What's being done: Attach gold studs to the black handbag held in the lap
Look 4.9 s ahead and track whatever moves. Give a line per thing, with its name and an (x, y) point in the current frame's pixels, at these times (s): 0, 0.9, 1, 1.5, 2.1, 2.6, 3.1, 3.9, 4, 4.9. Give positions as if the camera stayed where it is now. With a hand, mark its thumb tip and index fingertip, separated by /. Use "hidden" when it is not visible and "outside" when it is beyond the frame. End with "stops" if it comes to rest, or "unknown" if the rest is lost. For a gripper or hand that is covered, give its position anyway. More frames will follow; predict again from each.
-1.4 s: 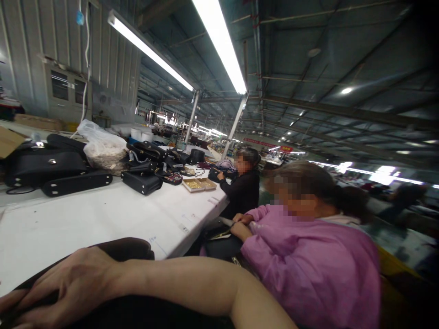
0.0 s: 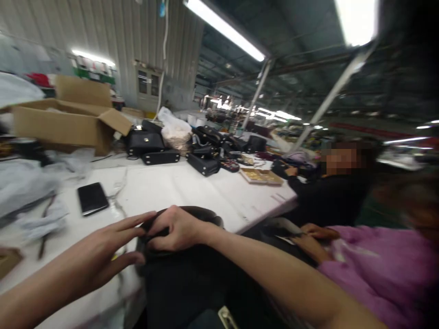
black handbag with gold clasp: (192, 279) (182, 264) (182, 264) (182, 268) (180, 267) (181, 266) (180, 262) (181, 265) (181, 265) (185, 270)
left hand: (135, 256)/(146, 237) (134, 247)/(150, 223) (135, 256)/(144, 212) (131, 264)/(130, 238) (129, 269)/(135, 244) (131, 265)/(136, 240) (132, 265)/(137, 241) (135, 268)/(140, 241) (137, 268)/(141, 241) (140, 248)/(139, 253)
right hand: (148, 249)/(143, 247) (150, 243)/(153, 249) (150, 243)/(156, 248) (146, 242)/(150, 250) (147, 244)/(149, 250) (149, 241)/(143, 241) (148, 239)/(138, 241) (146, 241)/(140, 243) (146, 242)/(141, 243) (153, 244)/(148, 246)

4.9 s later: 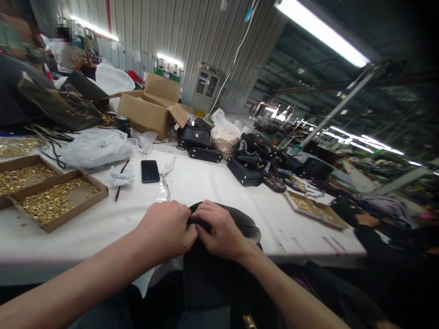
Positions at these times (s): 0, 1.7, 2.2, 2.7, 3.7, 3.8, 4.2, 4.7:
black handbag with gold clasp: (222, 262) hidden (217, 250) (219, 257) (207, 254) (207, 253) (206, 247) (204, 244)

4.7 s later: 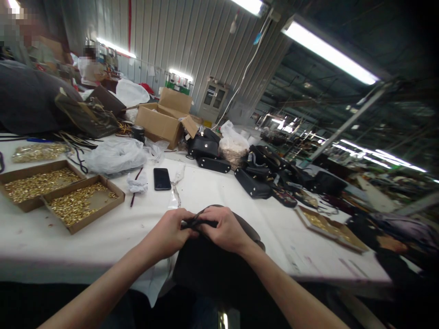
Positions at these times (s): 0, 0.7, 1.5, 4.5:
black handbag with gold clasp: (219, 259) (220, 258) (219, 258) (207, 249)
left hand: (193, 236)/(198, 227) (194, 229)/(189, 232) (193, 228)/(192, 231) (188, 237)/(189, 241)
right hand: (200, 227)/(192, 227) (203, 226)/(194, 226) (202, 225)/(195, 223) (78, 187)/(77, 185)

